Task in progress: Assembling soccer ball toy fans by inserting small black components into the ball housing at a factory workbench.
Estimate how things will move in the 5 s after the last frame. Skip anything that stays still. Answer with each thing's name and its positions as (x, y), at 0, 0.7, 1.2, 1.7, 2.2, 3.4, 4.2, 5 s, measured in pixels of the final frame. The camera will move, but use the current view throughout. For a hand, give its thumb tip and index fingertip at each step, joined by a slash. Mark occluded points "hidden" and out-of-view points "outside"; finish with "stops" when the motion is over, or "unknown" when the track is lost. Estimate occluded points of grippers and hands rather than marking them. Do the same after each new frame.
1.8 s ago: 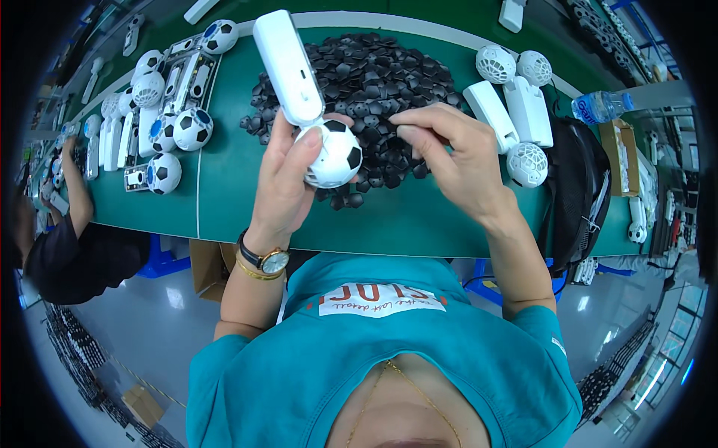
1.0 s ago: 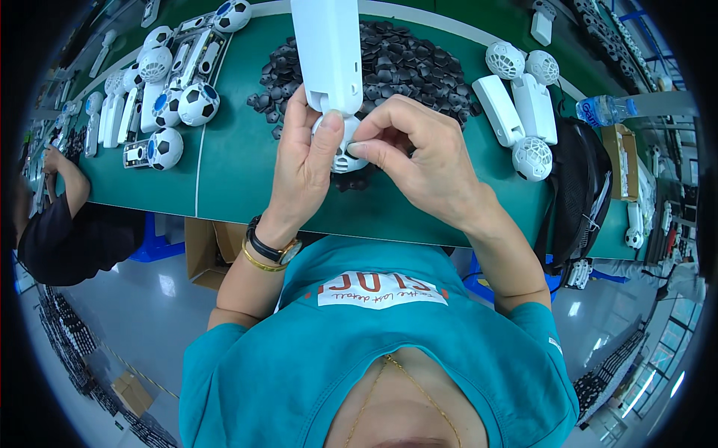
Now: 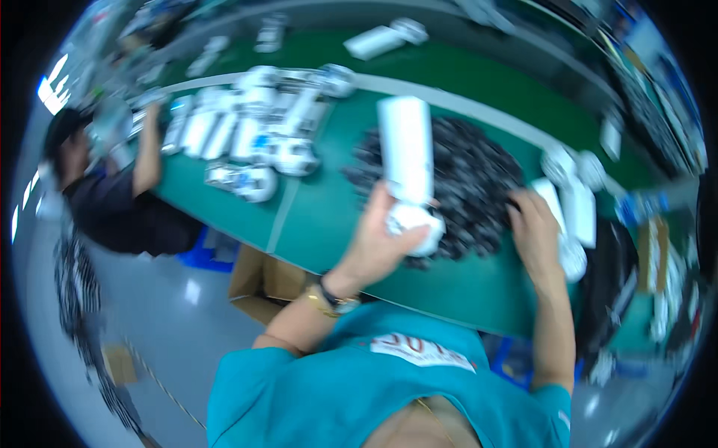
white soccer ball fan: (409, 185) (413, 164) (418, 182) (410, 180) (403, 179) (418, 174) (418, 171) (445, 213)
small black pentagon piece: (510, 203) (453, 230) (438, 231) (433, 230) hidden hidden hidden hidden
small black pentagon piece: hidden hidden hidden hidden (511, 214) (432, 205) (424, 204) hidden
left hand: (427, 229)/(414, 182) (420, 187)/(396, 132) (423, 193)/(446, 183) (431, 228)/(429, 187) (406, 216)/(402, 169) (400, 163)/(413, 135) (398, 165)/(413, 134) (431, 241)/(431, 167)
right hand: (514, 209)/(515, 196) (456, 239)/(459, 220) (443, 232)/(451, 224) (444, 230)/(456, 225) (520, 222)/(518, 210) (436, 209)/(445, 201) (424, 203)/(449, 205) (425, 240)/(464, 163)

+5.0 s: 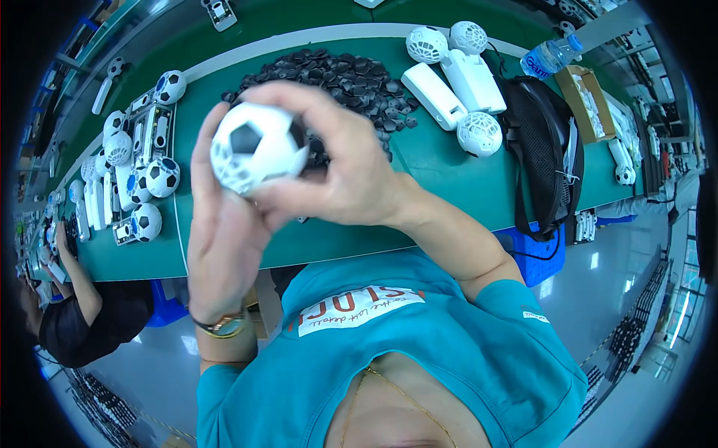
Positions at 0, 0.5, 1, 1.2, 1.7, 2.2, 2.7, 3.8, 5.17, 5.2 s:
white soccer ball fan: (258, 151) (289, 195) (300, 191) (302, 188) (304, 176) (309, 170) (304, 165) (301, 145) (315, 55) (314, 43)
small black pentagon piece: hidden hidden (409, 120) (405, 123) (312, 148) (294, 137) (293, 136) (285, 111) (313, 16) (315, 5)
left hand: (233, 192)/(232, 114) (320, 203)/(283, 126) (323, 184)/(290, 126) (324, 180)/(291, 125) (310, 160)/(269, 119) (309, 153)/(263, 116) unknown
right hand: (260, 190)/(254, 91) (380, 128)/(380, 109) (420, 122)/(420, 117) (417, 124)/(417, 117) (320, 150)/(314, 141) (301, 134)/(296, 122) (294, 132)/(302, 127) (293, 107)/(292, 92) (309, 3)/outside outside

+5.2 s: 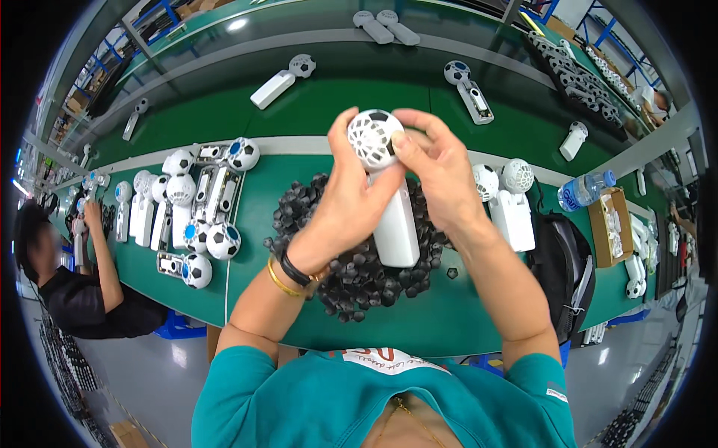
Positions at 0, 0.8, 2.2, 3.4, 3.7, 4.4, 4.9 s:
white soccer ball fan: (385, 179) (372, 72) (482, 204) stops
white soccer ball fan: (469, 91) (471, 83) (291, 260) (330, 272) (339, 276) (345, 279) (325, 274)
small black pentagon piece: hidden hidden (372, 241) (358, 294) (360, 299) hidden hidden
small black pentagon piece: (452, 272) (452, 272) (452, 272) (452, 272) (452, 272) (449, 267) (385, 301)
left hand: (399, 166)/(357, 110) (382, 101)/(386, 55) (301, 270)/(306, 242) (339, 284)/(338, 242) (344, 285)/(346, 247) (339, 273)/(348, 248) (322, 259)/(340, 245)
right hand: (393, 135)/(391, 116) (485, 95)/(490, 91) (377, 248)/(376, 233) (363, 296)/(362, 285) (363, 297)/(368, 286) (452, 271)/(455, 263) (389, 308)/(383, 295)

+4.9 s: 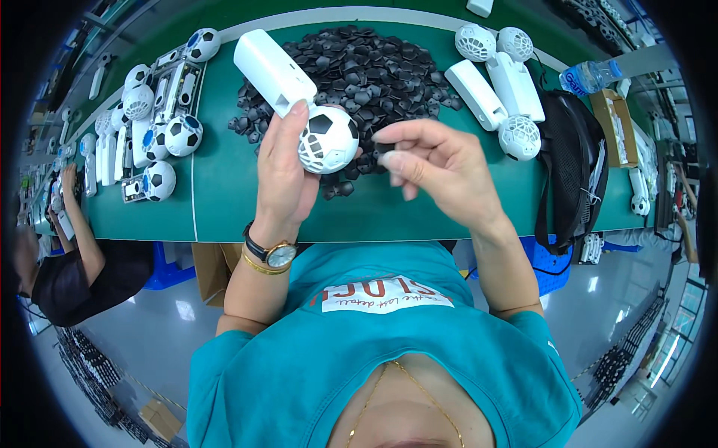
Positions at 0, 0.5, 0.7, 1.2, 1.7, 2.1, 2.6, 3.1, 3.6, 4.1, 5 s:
white soccer ball fan: (298, 103) (301, 105) (300, 107) (296, 111) (283, 108) (287, 91) (296, 80) (305, 78) (308, 81) (340, 115) (339, 149)
small black pentagon piece: (383, 149) (340, 161) (338, 159) hidden hidden hidden hidden hidden hidden hidden hidden
small black pentagon piece: hidden hidden hidden hidden (431, 108) (415, 114) (361, 137) (348, 119) hidden hidden hidden
left hand: (297, 103)/(319, 94) (300, 104)/(318, 93) (301, 106)/(319, 94) (288, 117)/(315, 102) (273, 110)/(300, 98) (271, 85)/(306, 75) (277, 69)/(314, 57) (289, 66)/(327, 55) (275, 75)/(327, 55) (295, 217)/(285, 119) (358, 133)/(318, 79)
right hand: (387, 159)/(379, 144) (346, 160)/(351, 147) (344, 158)/(356, 145) (363, 154)/(366, 136) (434, 113)/(436, 102) (417, 117)/(414, 112) (369, 141)/(356, 129) (354, 123)/(364, 112) (337, 113)/(358, 54) (357, 147)/(361, 71) (429, 100)/(432, 94)

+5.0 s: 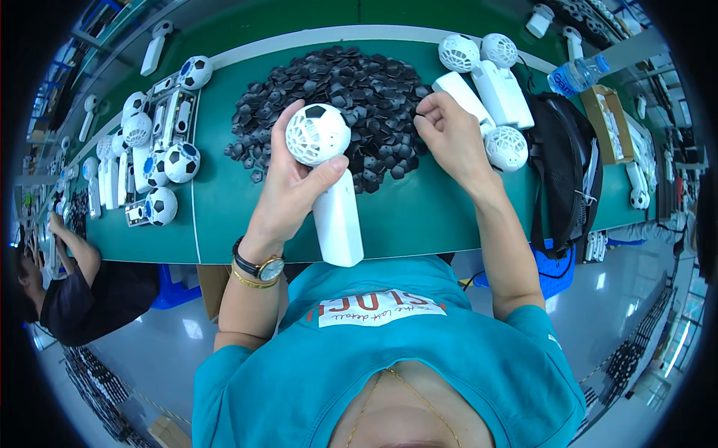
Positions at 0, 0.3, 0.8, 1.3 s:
white soccer ball fan: (328, 174) (333, 174) (336, 167) (345, 154)
small black pentagon piece: (420, 114) (366, 140) (341, 133) (368, 128)
left hand: (343, 158)/(304, 105) (347, 156)/(304, 103) (354, 151)/(307, 98) (375, 147)/(328, 77)
right hand: (414, 117)/(417, 110) (375, 146)/(363, 133) (344, 139)/(352, 125) (361, 125)/(365, 79)

